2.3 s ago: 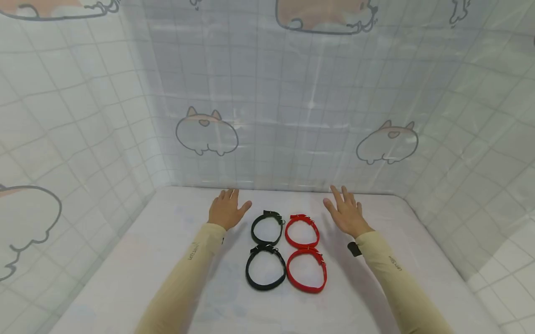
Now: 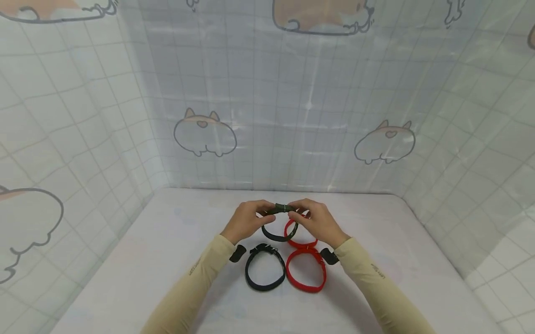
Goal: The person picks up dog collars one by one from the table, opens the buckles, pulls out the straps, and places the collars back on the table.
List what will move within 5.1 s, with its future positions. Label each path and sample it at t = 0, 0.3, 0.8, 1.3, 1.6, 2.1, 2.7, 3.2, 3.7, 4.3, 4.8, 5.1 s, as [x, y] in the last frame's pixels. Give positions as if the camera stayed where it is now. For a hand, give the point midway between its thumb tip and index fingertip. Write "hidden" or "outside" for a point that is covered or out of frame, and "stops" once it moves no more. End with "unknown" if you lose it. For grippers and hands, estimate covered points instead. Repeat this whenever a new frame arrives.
left hand: [268, 215] [273, 215] [280, 216] [277, 214] [277, 217] [275, 215] [274, 216] [280, 217] [280, 221] [280, 218] [280, 223] [275, 216]

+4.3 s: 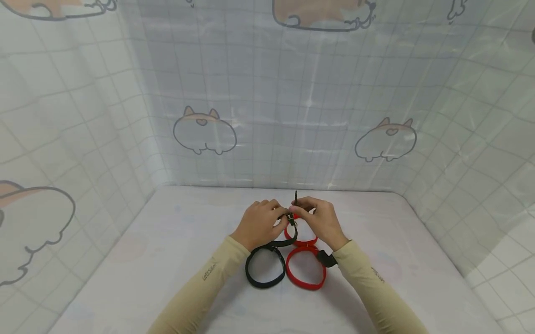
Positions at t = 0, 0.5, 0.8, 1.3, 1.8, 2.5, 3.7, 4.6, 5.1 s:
dark green dog collar: [282, 243] [282, 245] [282, 242] [287, 246] [289, 247] [288, 248] [287, 251] stops
right hand: [284, 209] [282, 207] [286, 213] [285, 218] stops

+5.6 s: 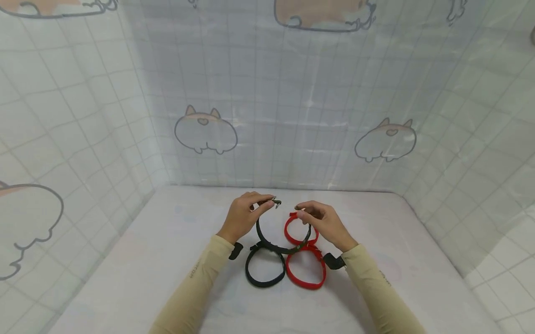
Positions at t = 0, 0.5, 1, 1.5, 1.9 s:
dark green dog collar: [283, 250] [280, 211] [282, 203] stops
left hand: [267, 203] [249, 181] [243, 180] [233, 187] [227, 192]
right hand: [291, 213] [312, 187] [318, 184] [327, 200] [328, 200]

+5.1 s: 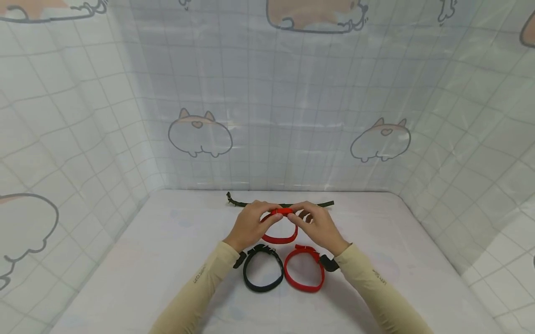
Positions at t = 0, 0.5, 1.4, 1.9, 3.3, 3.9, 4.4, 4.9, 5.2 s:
red dog collar: [279, 240] [277, 241] [277, 238] [276, 238] [276, 239] [280, 243] [284, 241] [284, 253] [283, 248]
left hand: [275, 215] [275, 220] [274, 221] [276, 218] [279, 223] [278, 225] [278, 219] [282, 228] [276, 223]

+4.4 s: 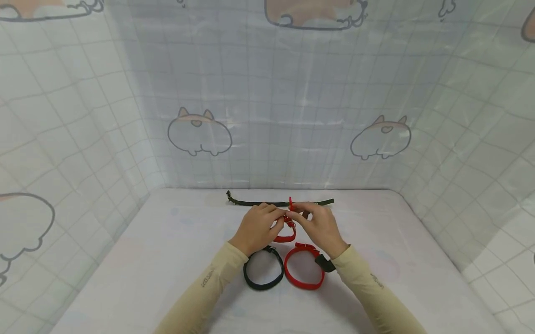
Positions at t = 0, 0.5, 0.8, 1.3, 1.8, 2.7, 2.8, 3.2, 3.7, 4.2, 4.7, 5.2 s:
red dog collar: [283, 238] [283, 251] [282, 246] [285, 247] [287, 248] [288, 251] stops

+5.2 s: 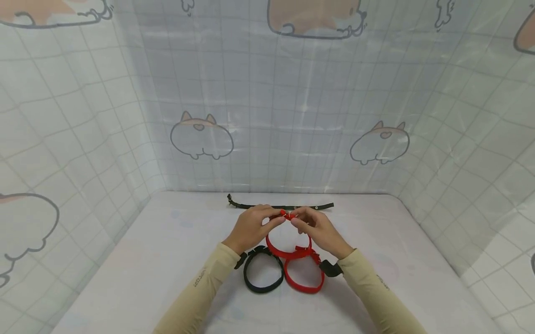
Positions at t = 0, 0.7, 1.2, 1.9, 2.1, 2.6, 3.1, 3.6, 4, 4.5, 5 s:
red dog collar: [288, 255] [290, 257] [291, 259] [289, 258] [285, 246] [283, 223] stops
left hand: [277, 220] [279, 220] [278, 219] [271, 215] [266, 210] [251, 198] [246, 197] [237, 199] [228, 205] [221, 214] [223, 211]
right hand: [284, 221] [285, 222] [287, 223] [290, 220] [295, 214] [311, 199] [317, 199] [326, 205] [330, 211] [330, 220] [328, 217]

